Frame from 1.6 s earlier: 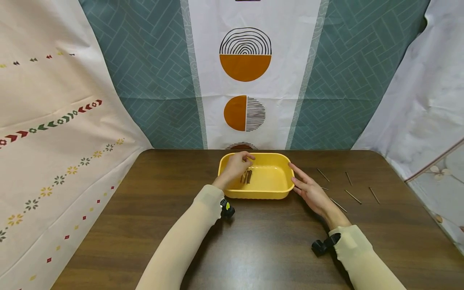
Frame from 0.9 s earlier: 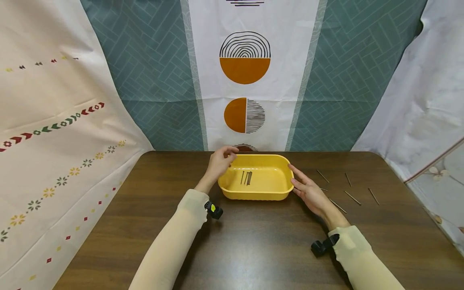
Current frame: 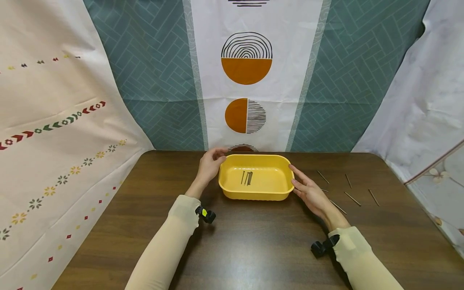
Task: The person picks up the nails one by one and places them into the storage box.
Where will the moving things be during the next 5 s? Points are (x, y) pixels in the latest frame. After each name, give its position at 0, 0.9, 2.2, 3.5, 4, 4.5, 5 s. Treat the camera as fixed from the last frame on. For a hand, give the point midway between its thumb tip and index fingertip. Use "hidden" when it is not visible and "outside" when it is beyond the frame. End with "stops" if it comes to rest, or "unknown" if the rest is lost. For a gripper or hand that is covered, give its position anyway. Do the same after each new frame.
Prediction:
left hand: (224, 155) (223, 160) (222, 163) stops
right hand: (289, 173) (294, 168) (318, 160) (323, 167) (321, 171) (320, 173) (318, 174)

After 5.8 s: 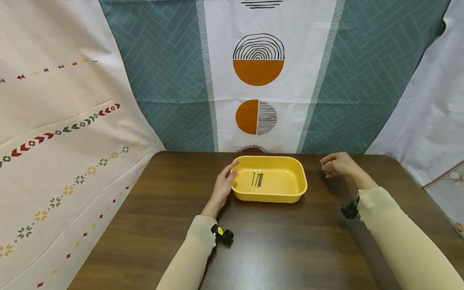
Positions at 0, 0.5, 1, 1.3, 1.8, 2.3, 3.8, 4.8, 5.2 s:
thin metal nail: (323, 169) (315, 164) (307, 165) (303, 167) (295, 167) (285, 171) (267, 176) (264, 179) (264, 179)
right hand: (320, 166) (310, 161) (303, 161) (299, 162) (291, 163) (281, 165) (265, 169) (262, 172) (262, 172)

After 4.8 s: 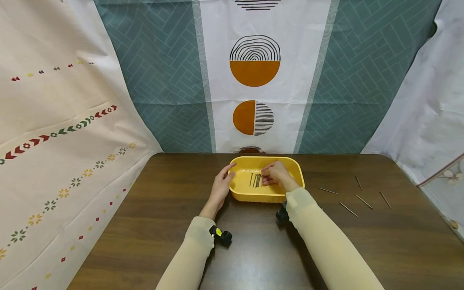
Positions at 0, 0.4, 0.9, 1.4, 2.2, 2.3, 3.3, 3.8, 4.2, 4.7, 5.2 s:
right hand: (259, 172) (259, 172) (259, 169) (262, 166) (284, 155) (288, 155) (317, 161) (321, 171) (322, 176) (322, 183) (323, 184)

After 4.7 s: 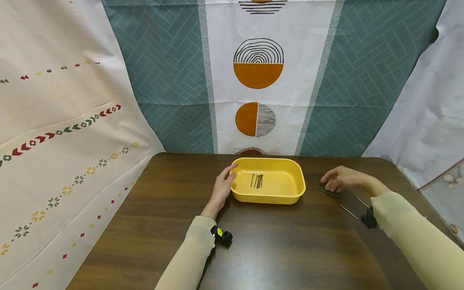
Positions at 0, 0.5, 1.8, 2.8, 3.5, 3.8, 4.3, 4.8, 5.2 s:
thin metal nail: (330, 193) (330, 193) (328, 190) (322, 176) (313, 167) (309, 166) (300, 166) (291, 166) (283, 167)
right hand: (323, 185) (324, 186) (322, 188) (317, 172) (308, 161) (305, 160) (296, 159) (286, 160) (279, 161)

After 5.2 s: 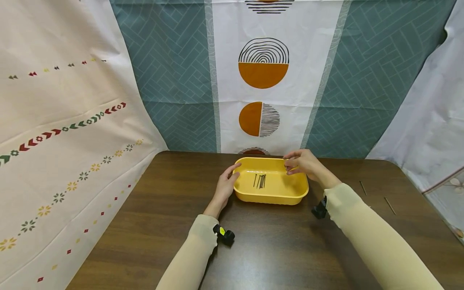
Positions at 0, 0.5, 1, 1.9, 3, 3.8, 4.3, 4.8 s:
thin metal nail: (286, 167) (279, 171) (272, 177) (267, 180) stops
right hand: (282, 161) (275, 165) (269, 169) (264, 174) (264, 173) (274, 166) (286, 160) (311, 158)

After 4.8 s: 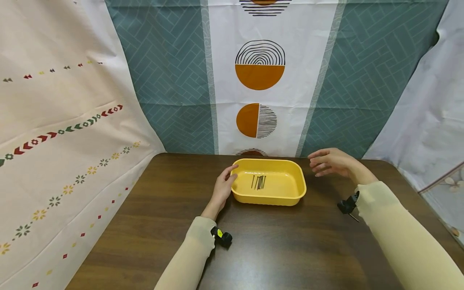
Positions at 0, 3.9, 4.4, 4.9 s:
thin metal nail: hidden hidden (351, 179) (340, 173)

